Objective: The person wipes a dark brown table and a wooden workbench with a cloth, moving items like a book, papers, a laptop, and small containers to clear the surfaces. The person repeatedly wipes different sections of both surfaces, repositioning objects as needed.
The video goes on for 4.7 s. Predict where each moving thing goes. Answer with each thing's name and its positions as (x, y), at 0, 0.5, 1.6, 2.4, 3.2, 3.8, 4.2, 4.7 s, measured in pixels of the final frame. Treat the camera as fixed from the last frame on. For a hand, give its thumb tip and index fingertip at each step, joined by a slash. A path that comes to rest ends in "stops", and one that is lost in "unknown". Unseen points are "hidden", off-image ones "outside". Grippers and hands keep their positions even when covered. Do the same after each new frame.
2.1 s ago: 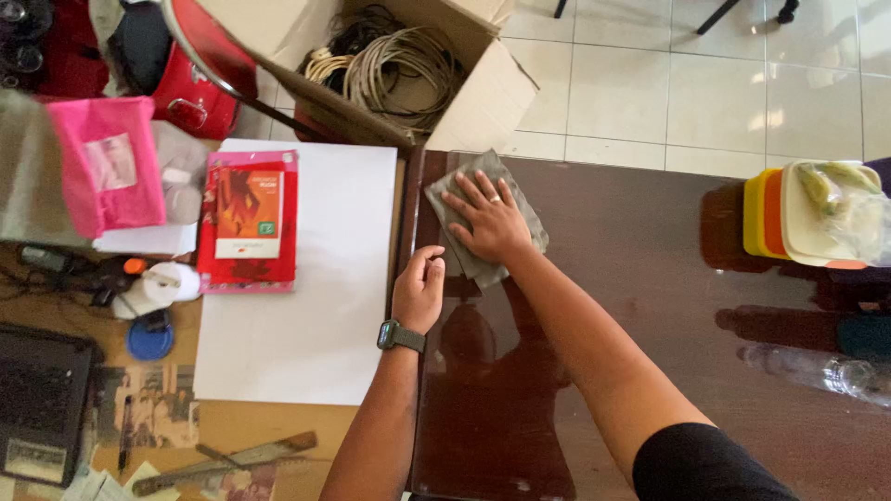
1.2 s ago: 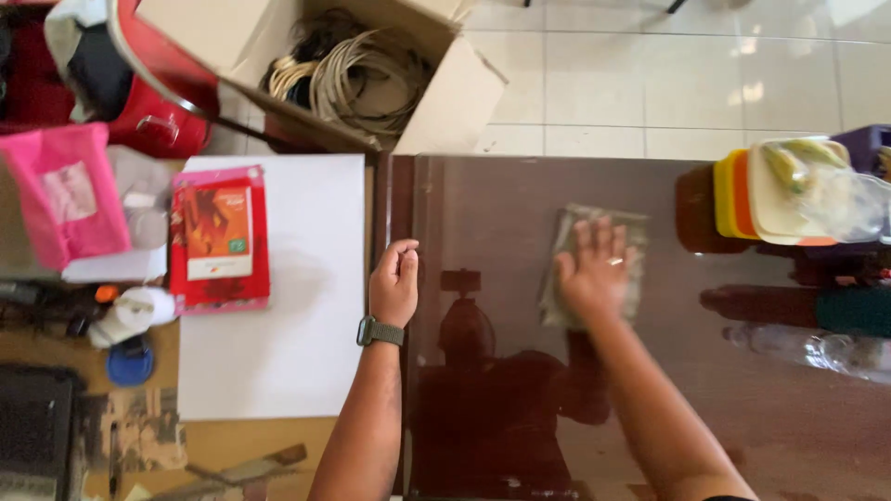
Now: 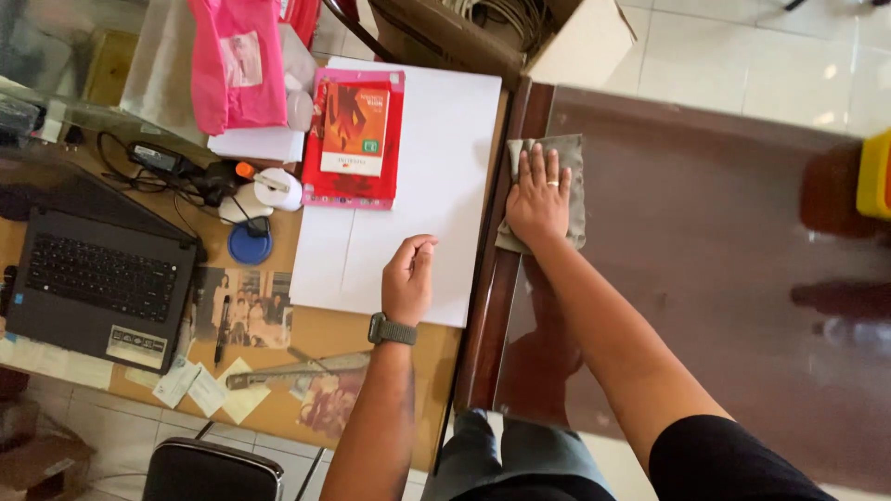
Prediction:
grey-green cleaning cloth: (543, 193) (512, 302) (516, 282) (513, 410) (575, 388) (619, 373) (581, 405) (838, 441)
left hand: (428, 247)/(434, 242) (416, 291)/(425, 285) (389, 372)/(397, 361) (414, 467)/(421, 452) (406, 375)/(417, 366) (476, 364)/(483, 360) (578, 365)/(586, 352) (751, 388)/(752, 367)
right hand: (517, 189)/(527, 151) (482, 298)/(494, 261) (488, 278)/(498, 236) (500, 438)/(479, 416) (538, 386)/(554, 346) (587, 346)/(633, 322) (538, 408)/(549, 365) (808, 420)/(837, 389)

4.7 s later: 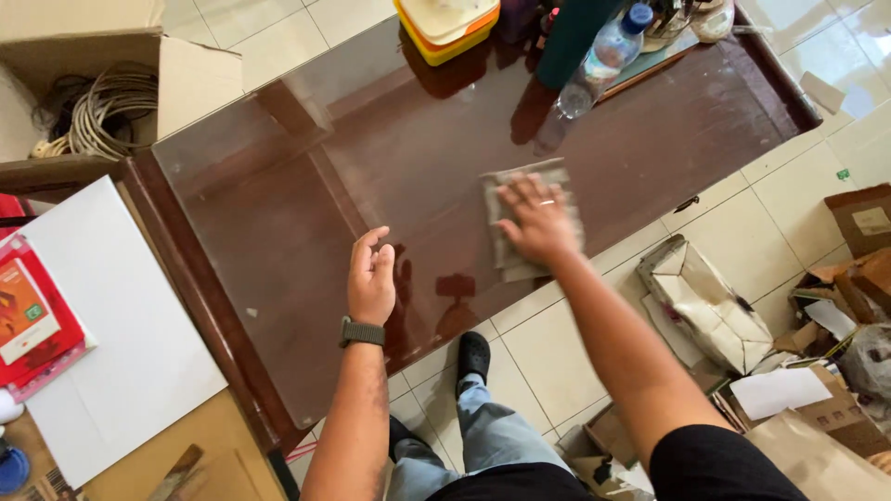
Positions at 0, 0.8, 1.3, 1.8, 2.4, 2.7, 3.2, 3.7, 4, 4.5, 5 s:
grey-green cleaning cloth: (532, 218) (468, 230) (468, 273) (495, 152) (350, 269) (446, 182) (488, 93) (434, 99) (334, 176) (368, 103) (329, 75)
left hand: (388, 248)/(386, 232) (360, 244)/(355, 228) (358, 232)/(356, 216) (307, 201)/(298, 178) (242, 188)/(236, 167) (223, 184)/(217, 164) (249, 174)/(247, 158) (275, 157)/(274, 141) (267, 158)/(265, 143) (233, 167)/(228, 154) (181, 210)/(174, 196)
right hand: (501, 222)/(503, 185) (428, 236)/(427, 192) (452, 305)/(437, 269) (461, 149)/(478, 112) (327, 295)/(309, 257) (419, 188)/(418, 147) (456, 88)/(474, 54) (403, 88)/(426, 54) (307, 196)/(295, 159) (349, 125)/(338, 93) (297, 82)/(296, 47)

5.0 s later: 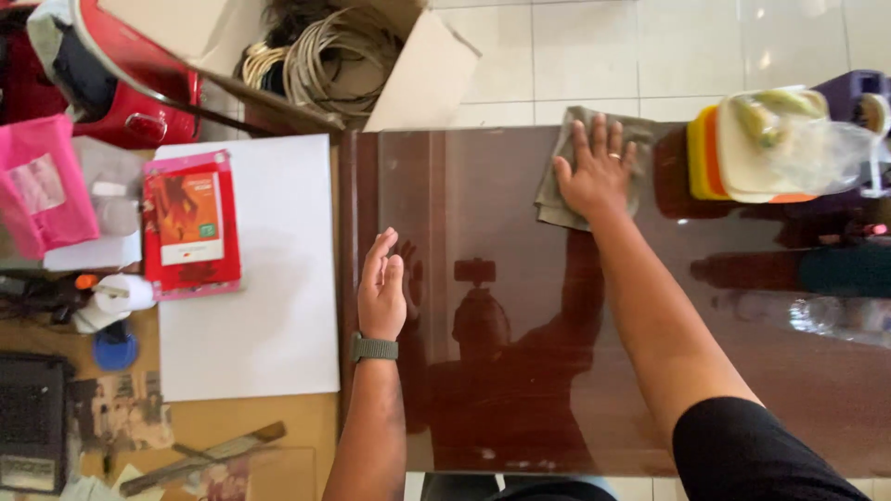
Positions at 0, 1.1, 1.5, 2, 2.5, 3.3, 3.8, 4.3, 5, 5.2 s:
grey-green cleaning cloth: (594, 168) (401, 395) (505, 334) (464, 338) (623, 447) (524, 425) (396, 369) (386, 441) (389, 349) (392, 283)
left hand: (396, 259)/(393, 234) (254, 312)/(261, 284) (275, 334)/(282, 302) (335, 395)/(337, 361) (474, 460)/(473, 421) (313, 481)/(313, 441) (180, 458)/(184, 425) (179, 444)/(189, 410) (211, 390)/(218, 361) (217, 369)/(221, 341)
right hand: (558, 156)/(579, 117) (370, 407)/(371, 361) (469, 325)/(483, 284) (424, 349)/(427, 302) (584, 448)/(588, 402) (486, 420)/(501, 379) (365, 365)/(366, 326) (363, 441)/(361, 402) (361, 344)/(364, 303) (365, 277)/(365, 236)

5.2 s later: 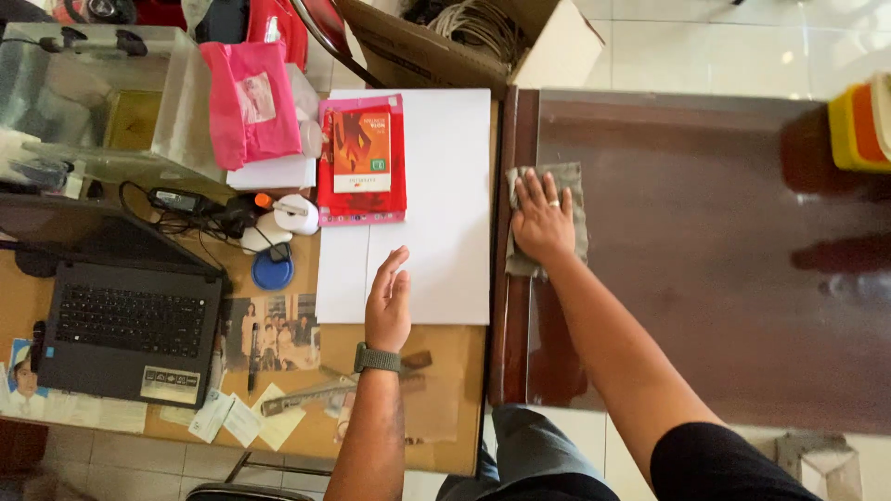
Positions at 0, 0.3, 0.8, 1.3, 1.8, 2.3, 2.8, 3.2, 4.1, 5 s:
grey-green cleaning cloth: (546, 218) (554, 163) (560, 128) (541, 160) (525, 272) (510, 346) (550, 330) (553, 305) (650, 343) (650, 343)
metal ruler: (343, 385) (343, 385) (343, 385) (343, 385) (343, 385) (343, 385) (348, 382) (353, 380) (452, 343) (547, 347)
square of brown paper: (430, 408) (430, 408) (430, 408) (430, 408) (430, 408) (430, 408) (430, 408) (430, 408) (488, 310) (631, 315)
left hand: (405, 276)/(404, 252) (411, 250)/(407, 229) (412, 253)/(408, 234) (401, 271)/(398, 252) (382, 310)/(384, 290) (413, 320)/(414, 300) (390, 372)/(381, 346) (385, 370)/(379, 351) (439, 341)/(443, 320) (546, 300)/(542, 290)
right hand: (522, 212)/(520, 176) (530, 157)/(529, 121) (542, 104)/(538, 87) (510, 168)/(513, 137) (495, 281)/(498, 248) (486, 368)/(483, 343) (558, 313)/(561, 308) (536, 317)/(539, 296) (530, 360)/(564, 320) (577, 356)/(579, 327)

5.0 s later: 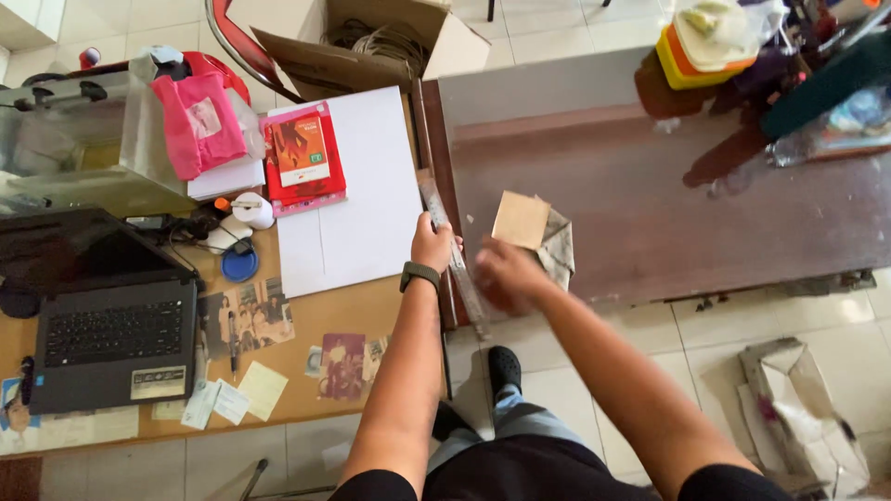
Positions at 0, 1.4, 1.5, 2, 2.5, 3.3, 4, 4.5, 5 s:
metal ruler: (451, 253) (457, 261) (460, 265) (457, 266) (460, 260) (456, 230) stops
square of brown paper: (521, 220) (521, 220) (521, 220) (521, 220) (504, 197) (532, 196) (403, 164) (400, 148) (400, 148)
left hand: (446, 222)/(444, 218) (447, 297)/(443, 272) (448, 302)/(444, 274) (448, 292)/(448, 268) (466, 256)/(459, 234) (529, 198)/(504, 158) (382, 225)/(371, 209) (361, 190)/(357, 179) (410, 184)/(410, 176)
right hand: (479, 257)/(481, 240) (463, 291)/(472, 267) (464, 293)/(472, 271) (479, 274)/(486, 256) (515, 215)/(518, 211) (559, 188)/(559, 186) (407, 173)/(407, 170) (312, 231)/(310, 194) (432, 186)/(435, 155)

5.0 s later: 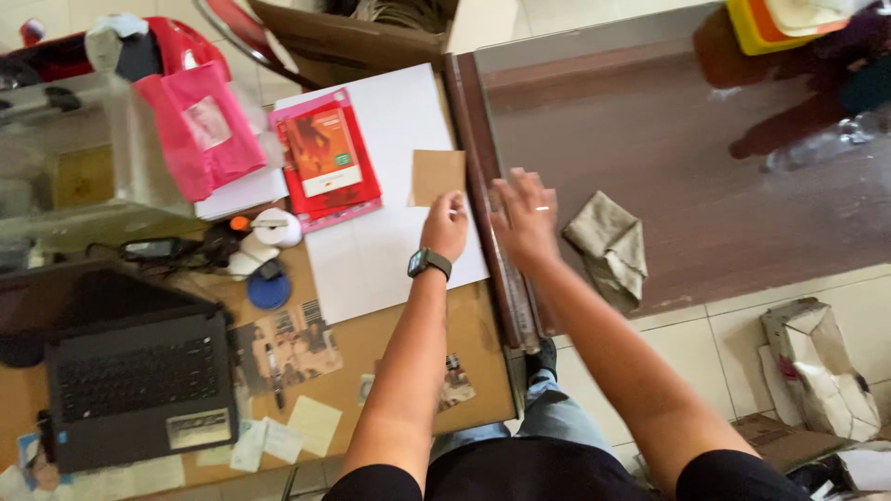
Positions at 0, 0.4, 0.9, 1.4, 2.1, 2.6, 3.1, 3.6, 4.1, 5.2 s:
grey-green cleaning cloth: (607, 248) (609, 255) (701, 176) (569, 254) (595, 221) (662, 241) (808, 223) (860, 207) outside (773, 179)
left hand: (461, 209)/(458, 196) (541, 206)/(540, 193) (570, 207)/(566, 194) (536, 215)/(532, 201) (587, 213)/(584, 187) (634, 204)/(636, 179) (788, 196)/(791, 175) (846, 189)/(847, 170) (864, 187)/(869, 176) (750, 155)/(752, 139)
right hand: (495, 218)/(500, 182) (608, 260)/(603, 226) (697, 151)/(720, 122) (564, 273)/(547, 241) (581, 223)/(582, 190) (673, 247)/(674, 213) (843, 212)/(857, 186) outside outside (802, 154)/(810, 124)

